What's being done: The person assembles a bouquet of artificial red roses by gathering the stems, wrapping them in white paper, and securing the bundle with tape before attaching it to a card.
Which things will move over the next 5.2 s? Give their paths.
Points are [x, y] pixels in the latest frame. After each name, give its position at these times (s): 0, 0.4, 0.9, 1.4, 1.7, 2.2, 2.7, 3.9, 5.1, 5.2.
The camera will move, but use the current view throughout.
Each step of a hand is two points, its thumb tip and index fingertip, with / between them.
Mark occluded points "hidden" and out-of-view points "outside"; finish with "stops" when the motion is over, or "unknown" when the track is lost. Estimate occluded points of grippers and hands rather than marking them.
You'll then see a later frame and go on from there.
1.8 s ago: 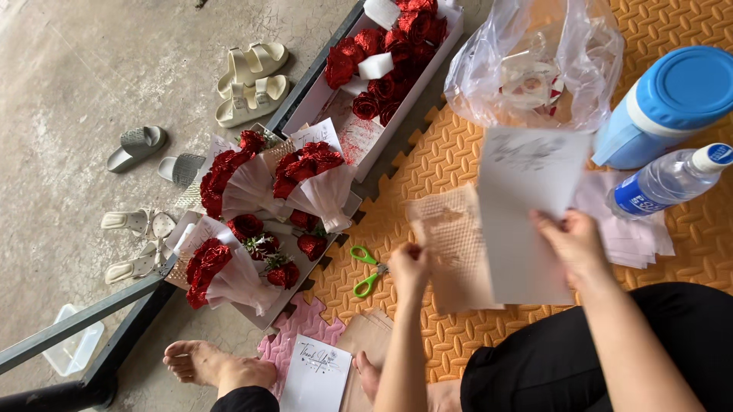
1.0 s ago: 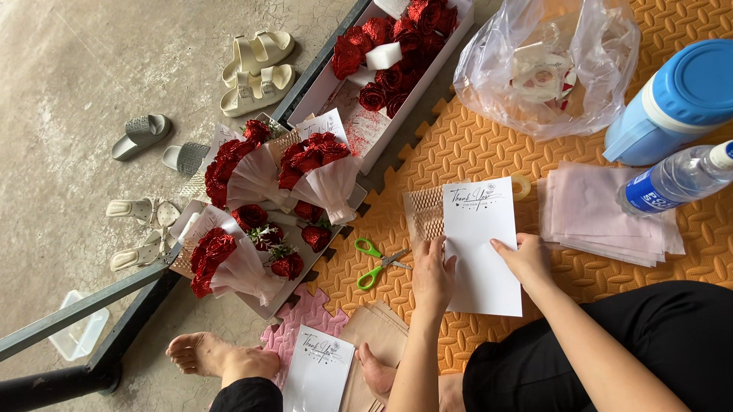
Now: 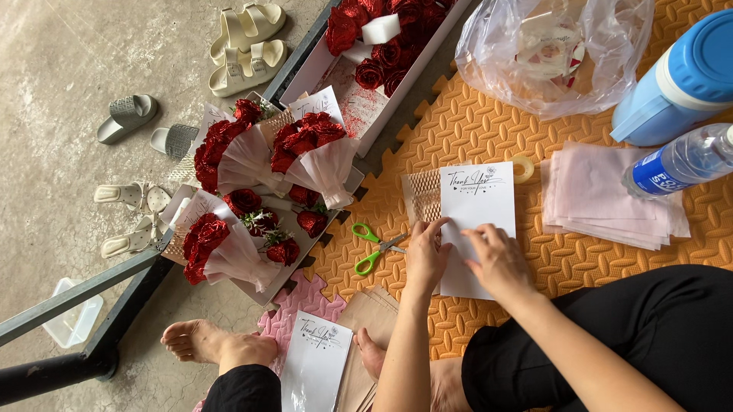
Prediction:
white Thank You card: [478, 230] [477, 230] [478, 233] [479, 238] [470, 245] [468, 250] [473, 244] [487, 244] stops
bunch of red roses on white foam block: [364, 25] [364, 25] [364, 25] [364, 25] [364, 25] [359, 24] [375, 64] [472, 214] [479, 227] [472, 205]
left hand: [448, 247]/[447, 220] [449, 247]/[448, 220] [447, 244]/[444, 219] [419, 171]/[423, 157] [380, 30]/[371, 54] [368, 29]/[363, 49] [396, 108]/[376, 92] [472, 263]/[456, 260] [479, 278]/[475, 252] [473, 260]/[466, 235]
right hand: [469, 261]/[465, 234] [466, 275]/[455, 239] [462, 272]/[455, 236] [456, 248]/[458, 248] [439, 277]/[447, 259] [434, 277]/[442, 261] [443, 268]/[452, 250] [492, 212]/[497, 216] [495, 209]/[478, 205] [483, 212]/[473, 204]

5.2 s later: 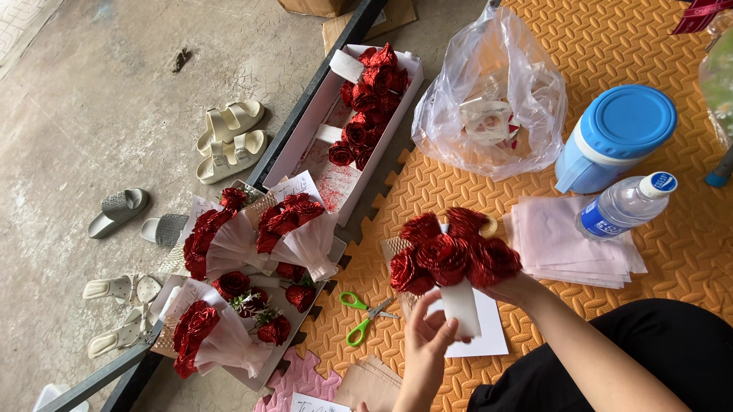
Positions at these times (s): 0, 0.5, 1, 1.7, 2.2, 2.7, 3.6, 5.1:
bunch of red roses on white foam block: [451, 263] [433, 241] [432, 241] [437, 242] [440, 241] [438, 231] [438, 226] [325, 141]
left hand: [456, 319]/[448, 294] [444, 289]/[430, 278] [417, 264]/[400, 249] [417, 261]/[403, 251] [422, 260]/[410, 251] [407, 255]/[376, 254] [435, 232]/[411, 230] [323, 153]/[305, 154]
right hand: [464, 266]/[454, 260] [442, 282]/[431, 266] [437, 284]/[430, 260] [440, 283]/[439, 254] [441, 282]/[441, 254] [437, 267]/[444, 244] [434, 268]/[444, 240] [330, 174]/[340, 162]

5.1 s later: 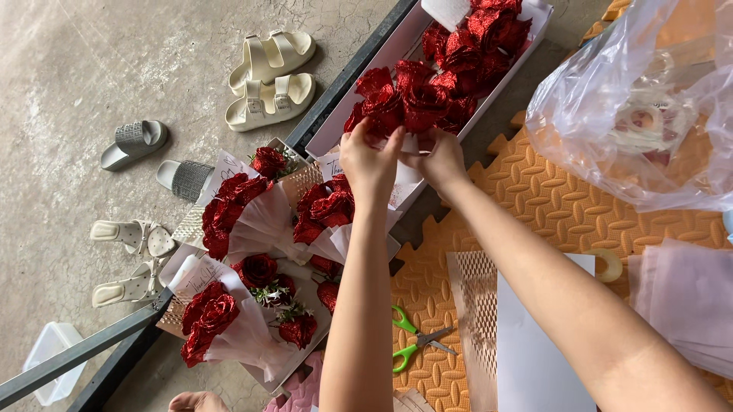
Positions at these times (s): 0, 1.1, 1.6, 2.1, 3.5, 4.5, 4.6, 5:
bunch of red roses on white foam block: [401, 109] [388, 102] [366, 111] [444, 185] [521, 353] [511, 347] stops
small roll of clear tape: [605, 265] [605, 265] [605, 265] [605, 265] [605, 265] [627, 247] [624, 248] [636, 228]
left hand: [399, 127]/[370, 123] [403, 153]/[401, 151] [393, 157]/[382, 154] [457, 247]/[433, 223] [520, 403]/[507, 380] [514, 398]/[495, 384] stops
right hand: [397, 155]/[411, 139] [411, 111]/[418, 105] [393, 124]/[398, 114] [538, 231]/[537, 189] [603, 268]/[624, 248] [584, 272]/[592, 265] [575, 276]/[587, 253] [572, 286]/[602, 250]

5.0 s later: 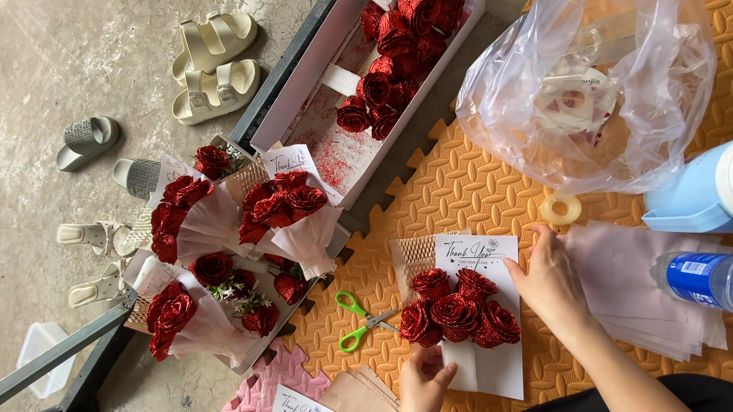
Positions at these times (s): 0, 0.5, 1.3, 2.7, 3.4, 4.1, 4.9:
bunch of red roses on white foam block: [458, 320] [457, 320] [455, 324] [450, 323] [453, 324] [451, 315] [452, 302]
right hand: [506, 265]/[533, 229] [502, 269]/[520, 249] [499, 264]/[513, 268] [486, 261]/[501, 268] [473, 264]/[469, 265] [497, 254]/[502, 257] [460, 351]/[478, 340]

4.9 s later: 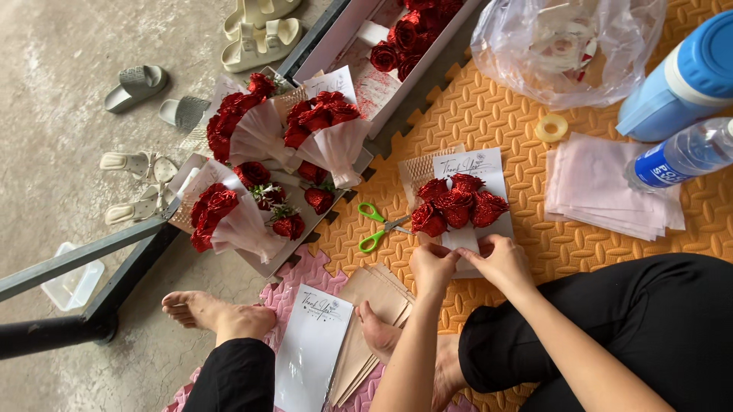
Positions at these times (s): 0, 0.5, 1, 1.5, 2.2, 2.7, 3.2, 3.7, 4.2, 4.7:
left hand: [459, 251]/[448, 254] [433, 249]/[418, 248] [437, 252]/[428, 259] [459, 259]/[449, 259] stops
right hand: [462, 249]/[477, 246] [463, 248]/[478, 247] [461, 250]/[482, 251] [510, 247]/[516, 245] [511, 250]/[517, 246] [505, 243]/[508, 240] [500, 238]/[500, 241] [497, 238]/[501, 248] [488, 239]/[512, 236] [490, 244]/[497, 242]

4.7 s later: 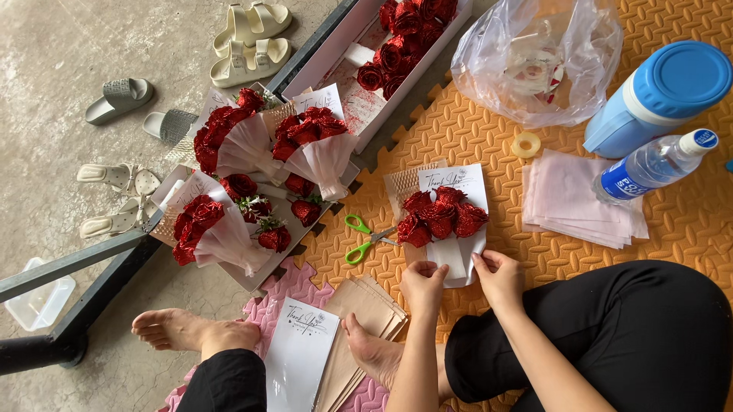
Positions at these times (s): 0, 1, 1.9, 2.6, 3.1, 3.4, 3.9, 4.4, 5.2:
right hand: [473, 255]/[479, 252] [474, 263]/[488, 265] [481, 252]/[491, 248] [486, 249]/[492, 247] [474, 249]/[483, 250] [479, 247]/[486, 247] [485, 245]/[488, 251] [469, 273]/[479, 275] [486, 245]/[493, 245]

